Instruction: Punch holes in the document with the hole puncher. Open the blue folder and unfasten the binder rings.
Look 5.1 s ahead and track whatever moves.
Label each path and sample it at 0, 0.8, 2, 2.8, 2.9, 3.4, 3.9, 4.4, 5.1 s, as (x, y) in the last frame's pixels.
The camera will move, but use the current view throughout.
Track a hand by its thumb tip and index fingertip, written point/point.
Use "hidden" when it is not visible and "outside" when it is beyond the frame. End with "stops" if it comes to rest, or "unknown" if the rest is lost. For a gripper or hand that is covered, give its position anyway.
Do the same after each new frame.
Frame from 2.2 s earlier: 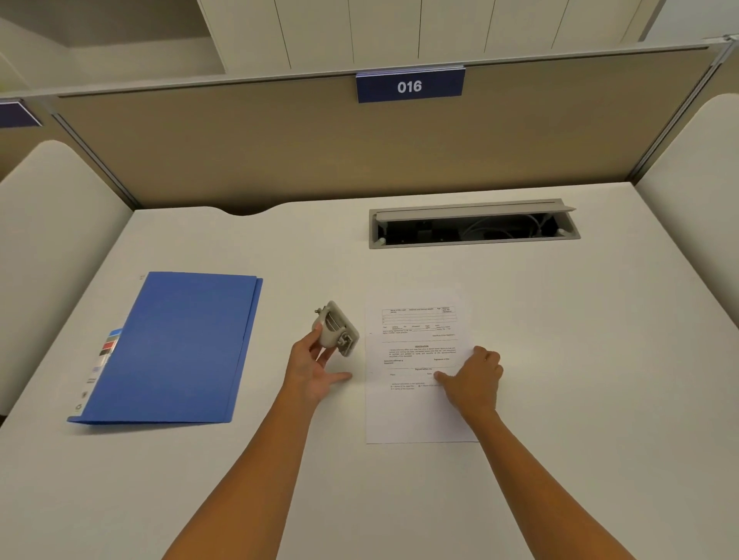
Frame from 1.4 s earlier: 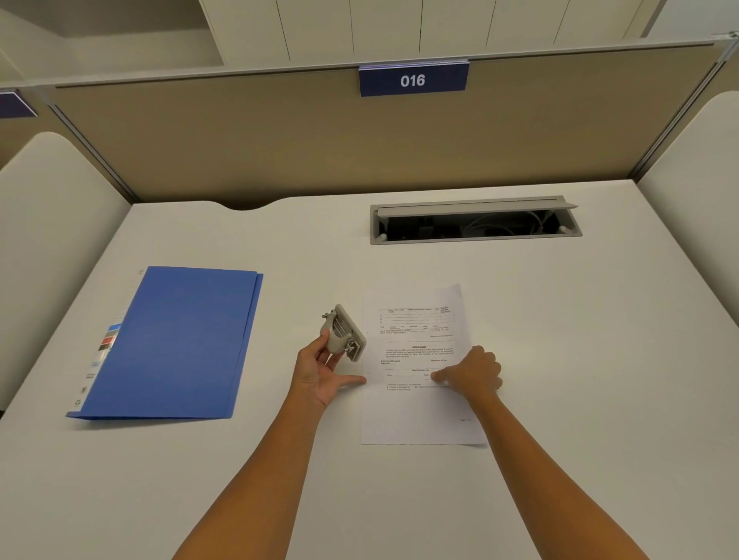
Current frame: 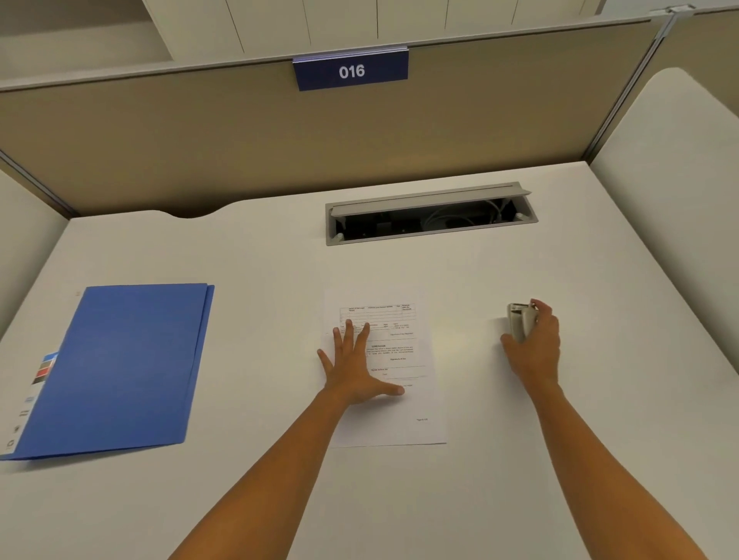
blue ring binder folder: (115, 367) (115, 367) (128, 367) (244, 358) (264, 355) (281, 349) (260, 347) (210, 358) (206, 359)
left hand: (405, 392)/(363, 325) (404, 383)/(356, 318) (122, 392)/(44, 377) (255, 384)/(170, 355) (271, 383)/(188, 354) (257, 430)/(216, 365) (193, 419)/(187, 388) (128, 425)/(120, 418) (153, 426)/(92, 435)
right hand: (506, 335)/(534, 304) (488, 318)/(537, 297) (368, 379)/(358, 352) (335, 376)/(338, 356) (323, 379)/(335, 358) (334, 358)/(354, 351) (333, 376)/(341, 365) (330, 394)/(331, 364) (333, 390)/(326, 363)

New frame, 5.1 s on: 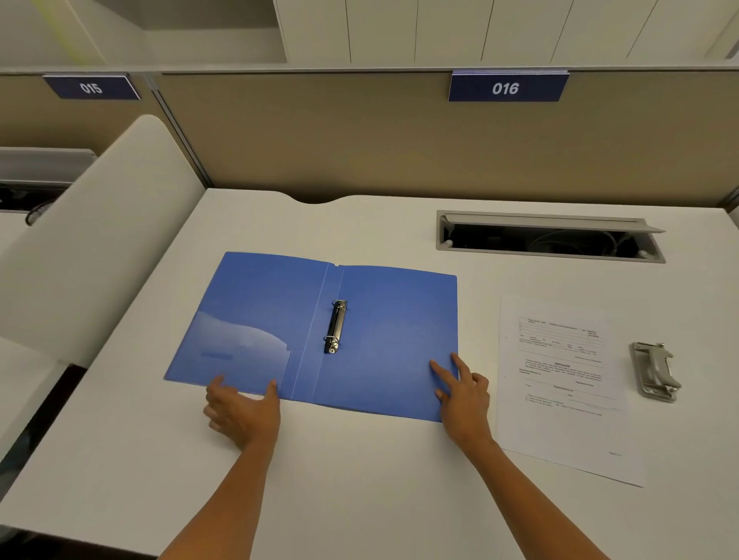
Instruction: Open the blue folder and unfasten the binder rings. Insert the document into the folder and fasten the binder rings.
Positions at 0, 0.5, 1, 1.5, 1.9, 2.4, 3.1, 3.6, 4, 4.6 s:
blue ring binder folder: (321, 333) (324, 349) stops
left hand: (276, 383)/(228, 378) (318, 350)/(317, 334) (322, 337)/(312, 326) (327, 339)/(311, 322) (324, 342)/(310, 326) (327, 364)/(312, 347) (351, 368)/(330, 350) (478, 364)/(467, 341) (527, 395)/(520, 368) (529, 388)/(521, 372)
right hand: (442, 388)/(436, 360) (401, 372)/(402, 343) (328, 337)/(330, 335) (332, 338)/(336, 338) (338, 344)/(340, 343) (344, 374)/(344, 365) (398, 366)/(400, 349) (593, 390)/(612, 378) (610, 403)/(647, 406) (583, 360)/(591, 389)

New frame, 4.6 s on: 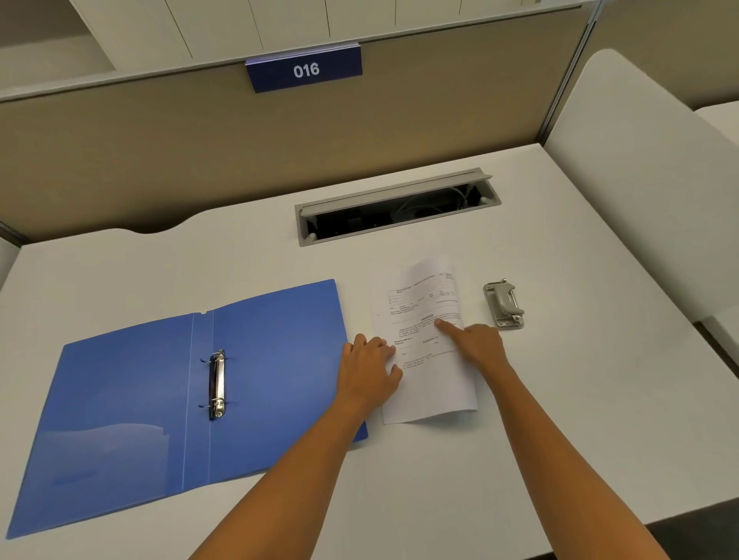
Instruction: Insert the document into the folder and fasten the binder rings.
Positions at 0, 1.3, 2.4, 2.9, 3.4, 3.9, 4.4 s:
white printed paper document: (425, 339) (434, 301) (428, 281) (341, 319) (256, 364) (248, 361) (249, 362)
left hand: (396, 360)/(392, 345) (404, 291)/(400, 274) (398, 287)/(393, 273) (280, 308)/(286, 308) (197, 374)/(185, 362) (212, 372)/(177, 358) (215, 370)/(177, 357)
right hand: (436, 318)/(456, 339) (453, 298)/(462, 280) (448, 289)/(456, 270) (360, 295)/(361, 297) (270, 325)/(279, 320) (260, 325)/(271, 319) (259, 325)/(273, 318)

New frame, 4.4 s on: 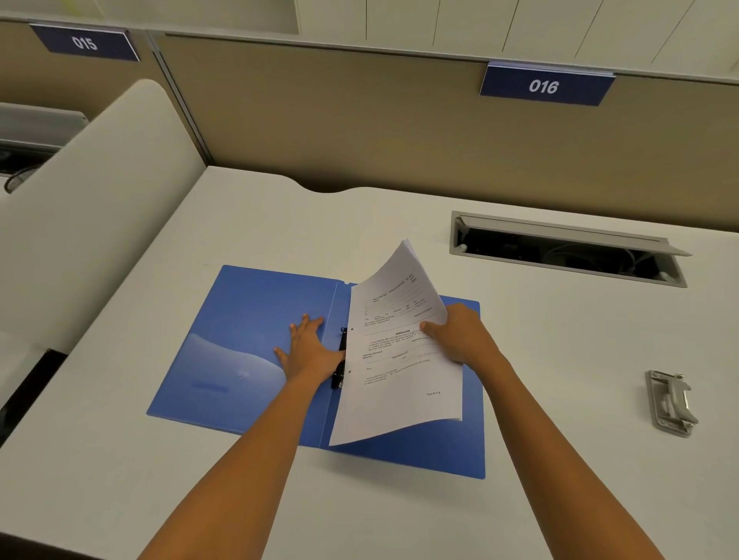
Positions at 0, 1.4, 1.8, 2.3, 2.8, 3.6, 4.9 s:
white printed paper document: (397, 352) (410, 358) (408, 357) (392, 351) (386, 353) (390, 358) (412, 366)
left hand: (353, 344)/(319, 316) (349, 350)/(348, 346) (327, 346)/(329, 359) (339, 369)/(339, 383) (350, 373)/(351, 380) (357, 379)/(358, 388) (359, 394)/(356, 392)
right hand: (423, 322)/(430, 318) (433, 332)/(440, 326) (436, 336)/(440, 333) (421, 325)/(430, 321) (417, 323)/(422, 317) (420, 327)/(426, 324) (433, 345)/(444, 340)

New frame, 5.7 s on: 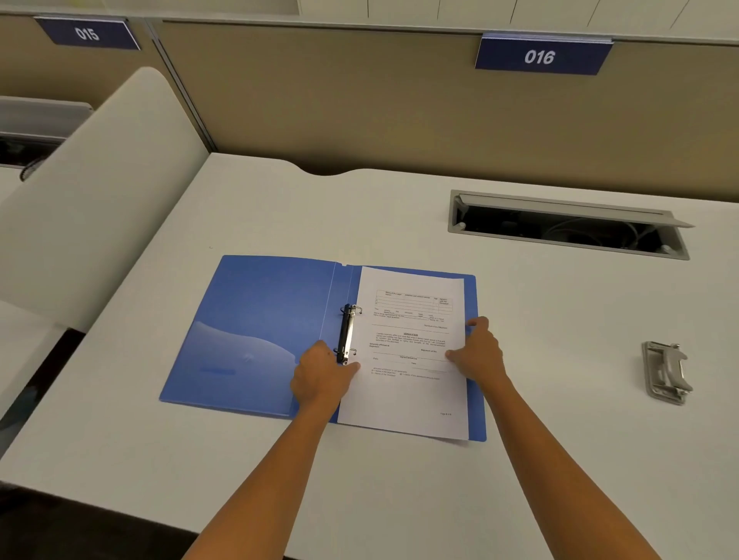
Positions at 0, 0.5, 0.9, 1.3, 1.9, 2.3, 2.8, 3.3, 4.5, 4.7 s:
blue ring binder folder: (330, 342) (330, 342) (330, 342) (330, 342) (330, 342) (353, 340) (392, 347) (398, 343) stops
white printed paper document: (409, 350) (409, 350) (409, 350) (409, 350) (409, 350) (430, 346) (475, 339) (476, 340) (472, 341) (460, 337)
left hand: (356, 358)/(333, 359) (358, 350)/(335, 349) (355, 346)/(336, 352) (354, 348)/(335, 351) (350, 347)/(338, 350) (376, 348)/(364, 352) (428, 371)/(405, 331) (430, 370)/(407, 326) (439, 341)/(423, 314) (475, 326)/(474, 323)
right hand: (444, 353)/(467, 328) (429, 346)/(446, 317) (378, 374)/(389, 335) (380, 375)/(389, 336) (380, 376)/(389, 336) (406, 375)/(411, 335) (482, 368)/(498, 339) (504, 386)/(549, 375) (510, 382)/(538, 363) (495, 373)/(507, 356)

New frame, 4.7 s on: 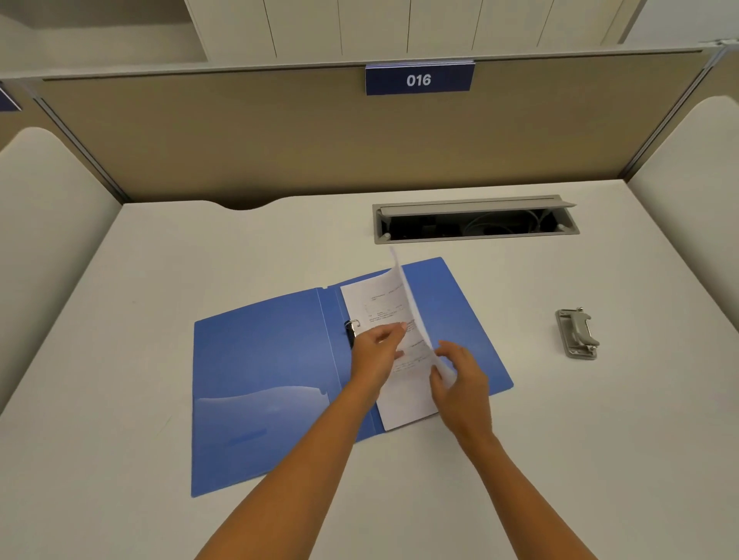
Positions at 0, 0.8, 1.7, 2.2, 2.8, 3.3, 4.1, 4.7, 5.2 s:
white printed paper document: (395, 341) (401, 336) (384, 348) (366, 356) (363, 361) (369, 357) (373, 354) (373, 352) (369, 357)
left hand: (404, 327)/(404, 324) (408, 331)/(405, 326) (293, 367)/(293, 373) (253, 384)/(255, 392) (275, 368)/(259, 366) (419, 340)/(419, 335) (409, 333)/(408, 327) (355, 340)/(355, 338) (263, 381)/(263, 391)
right hand: (431, 367)/(438, 349) (417, 367)/(428, 347) (449, 380)/(484, 360) (449, 382)/(483, 359) (449, 380)/(492, 364) (437, 372)/(454, 348) (417, 357)/(424, 353) (464, 347)/(467, 340) (480, 352)/(479, 348)

